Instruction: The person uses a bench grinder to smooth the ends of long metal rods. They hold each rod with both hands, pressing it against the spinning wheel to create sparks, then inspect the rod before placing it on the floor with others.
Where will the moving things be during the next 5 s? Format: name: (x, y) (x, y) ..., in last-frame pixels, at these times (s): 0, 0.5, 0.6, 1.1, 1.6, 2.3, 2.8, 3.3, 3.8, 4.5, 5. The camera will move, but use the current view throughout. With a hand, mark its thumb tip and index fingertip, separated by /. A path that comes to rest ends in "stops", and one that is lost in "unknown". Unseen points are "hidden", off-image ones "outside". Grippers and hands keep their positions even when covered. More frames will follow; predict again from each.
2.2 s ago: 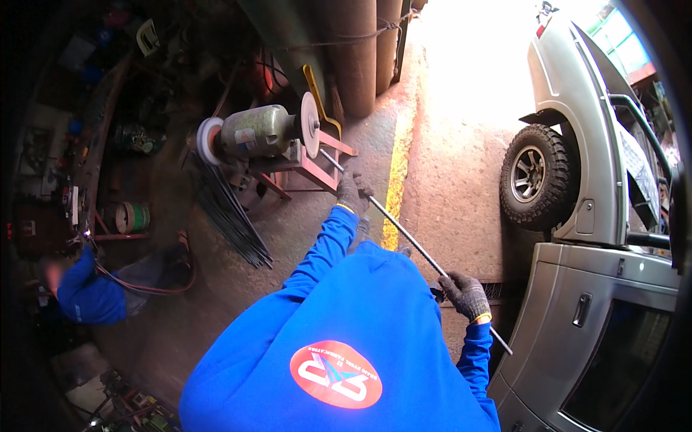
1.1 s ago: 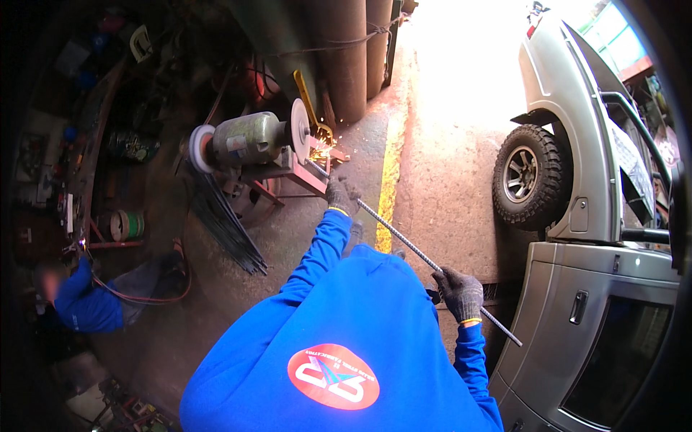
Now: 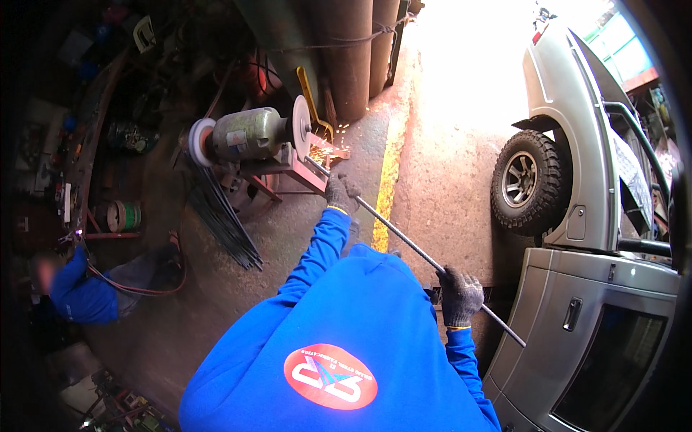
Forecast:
long ribbed steel rod: (402, 237) (397, 238) (397, 237) (400, 239) (403, 238) (426, 241) (436, 244) (421, 244) (403, 232) (400, 215) (416, 190)
left hand: (340, 169)/(341, 181) (342, 175)/(339, 187) (342, 174)/(339, 186) (341, 172)/(338, 184) (339, 171)/(338, 185) (410, 207)/(431, 210) (458, 233)/(456, 227) (436, 204)/(426, 223) (360, 184)/(367, 194) (351, 177)/(348, 182) (344, 166)/(347, 172)
right hand: (440, 274)/(449, 273) (436, 275)/(439, 280) (436, 274)/(441, 279) (433, 279)/(442, 279) (440, 273)/(450, 270) (439, 274)/(442, 267) (436, 276)/(434, 268) (429, 282)/(430, 279) (436, 264)/(441, 269) (447, 242)/(455, 246) (473, 202)/(485, 207)

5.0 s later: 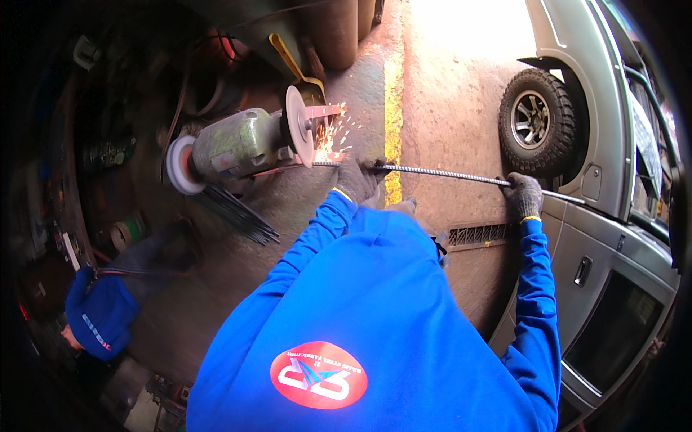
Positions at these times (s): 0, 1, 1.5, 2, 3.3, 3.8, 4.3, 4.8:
long ribbed steel rod: (441, 174) (430, 145) (430, 143) (437, 149) (486, 227) (505, 250) (509, 241) (533, 253)
left hand: (356, 153)/(362, 162) (354, 142)/(358, 156) (356, 145)/(359, 153) (349, 141)/(360, 151) (517, 241)/(521, 229) (547, 279)/(547, 267) (558, 274)/(554, 267) (477, 232)/(478, 222)
right hand: (500, 182)/(512, 186) (481, 138)/(496, 140) (481, 136)/(494, 138) (494, 149)/(508, 149) (465, 238)/(460, 233) (468, 261)/(463, 251) (481, 243)/(469, 246) (541, 252)/(536, 244)

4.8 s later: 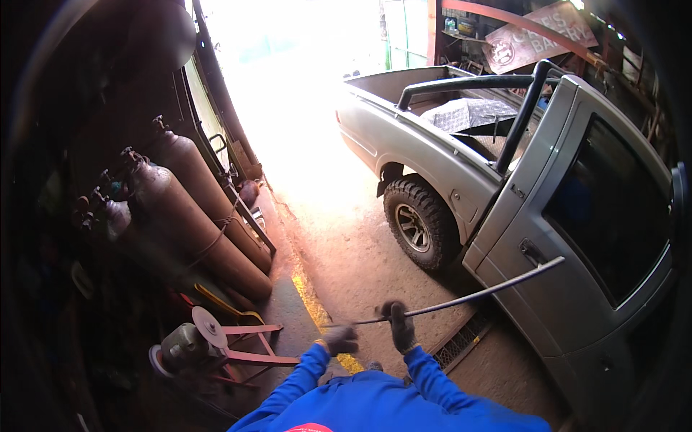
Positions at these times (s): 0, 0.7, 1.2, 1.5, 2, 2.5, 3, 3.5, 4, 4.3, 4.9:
long ribbed steel rod: (419, 311) (379, 321) (332, 340) (320, 365) (303, 385) (296, 385) (295, 384) (297, 383) (300, 382) stops
left hand: (358, 339)/(358, 333) (372, 321)/(375, 315) (310, 320)/(309, 329) (291, 342)/(295, 345) (267, 351)/(273, 354) (261, 353)/(266, 355) (260, 352)/(263, 356) (256, 351)/(260, 358) (252, 349)/(260, 353) stops
right hand: (404, 304)/(397, 304) (395, 350)/(407, 358) (401, 377)/(399, 373) (383, 395)/(380, 390) (359, 417)/(354, 416) (344, 414)/(341, 414) (339, 406)/(342, 413) (341, 405)/(344, 409) (339, 401)/(342, 404) (334, 399)/(338, 401) (338, 400)/(340, 394)

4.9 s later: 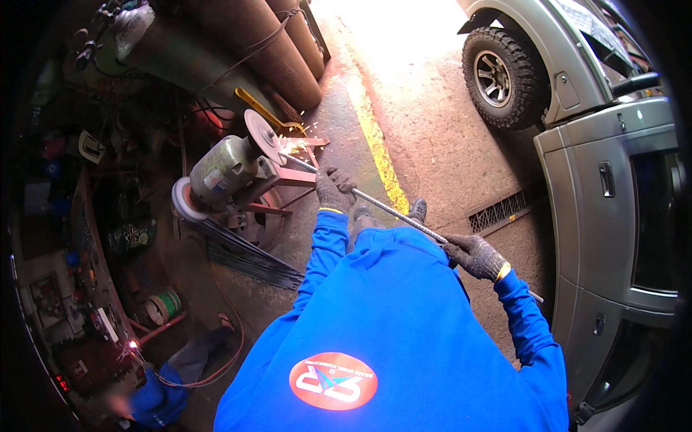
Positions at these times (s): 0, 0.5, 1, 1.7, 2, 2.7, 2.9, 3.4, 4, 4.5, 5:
long ribbed steel rod: (398, 215) (399, 211) (402, 209) (403, 208) (406, 206) (406, 209) (406, 208) (408, 205) (409, 200) (410, 197) (413, 195)
right hand: (447, 249)/(441, 240) (450, 247)/(448, 233) (455, 244)/(449, 227) (454, 244)/(456, 236) (457, 232)/(453, 239) (453, 236)/(454, 237) (453, 235)/(454, 236) (455, 232)/(456, 226) (460, 228)/(461, 217) (464, 224)/(461, 210) (470, 221)/(465, 206)

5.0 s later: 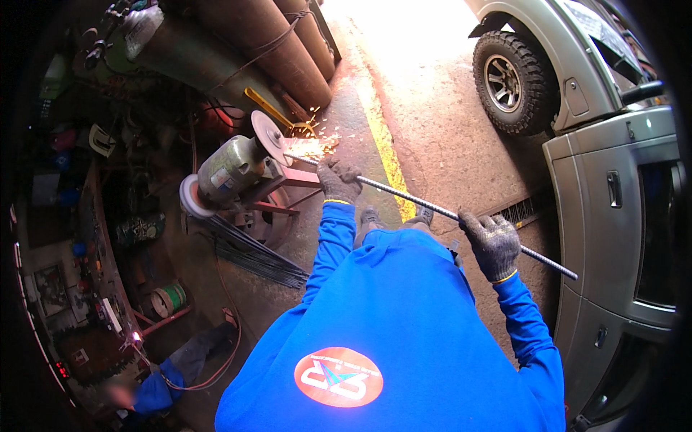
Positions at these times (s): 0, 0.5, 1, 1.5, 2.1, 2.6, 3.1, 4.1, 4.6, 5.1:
long ribbed steel rod: (415, 200) (409, 207) (413, 201) (444, 185) (481, 185) (461, 173) (415, 152) (395, 132) stops
left hand: (329, 154)/(331, 165) (334, 158)/(336, 176) (328, 152)/(331, 172) (448, 161)/(452, 170) (507, 168)/(502, 166) (474, 157)/(464, 158) (368, 125)/(390, 139) (351, 136)/(368, 138) stops
right hand: (471, 228)/(466, 213) (460, 231)/(463, 247) (460, 228)/(473, 230) (482, 227)/(481, 221) (481, 218)/(480, 217) (476, 216)/(475, 213) (470, 162)/(479, 160) (440, 115)/(451, 112) stops

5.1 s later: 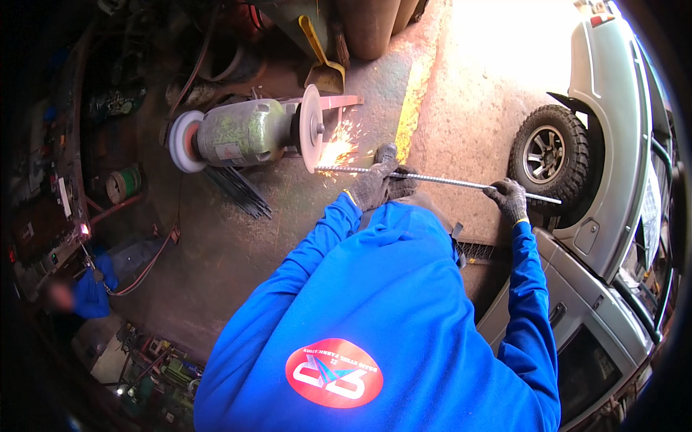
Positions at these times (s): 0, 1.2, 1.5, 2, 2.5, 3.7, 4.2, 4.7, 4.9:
long ribbed steel rod: (437, 180) (440, 181) (442, 180) (428, 187) (422, 233) (235, 237) (198, 237) (174, 233) (172, 232)
left hand: (396, 162)/(409, 174) (393, 160)/(407, 173) (396, 160)/(408, 171) (413, 171)/(417, 181) (415, 239)/(418, 231) (290, 336)/(289, 335) (274, 320)/(281, 317) (241, 315)/(248, 311) (249, 312)/(257, 309)
right hand: (486, 192)/(493, 190) (486, 193)/(493, 193) (485, 193)/(494, 192) (475, 210)/(477, 213) (446, 257)/(438, 257) (246, 248)/(249, 249) (194, 237)/(198, 243) (168, 230)/(174, 240) (166, 229)/(171, 235)

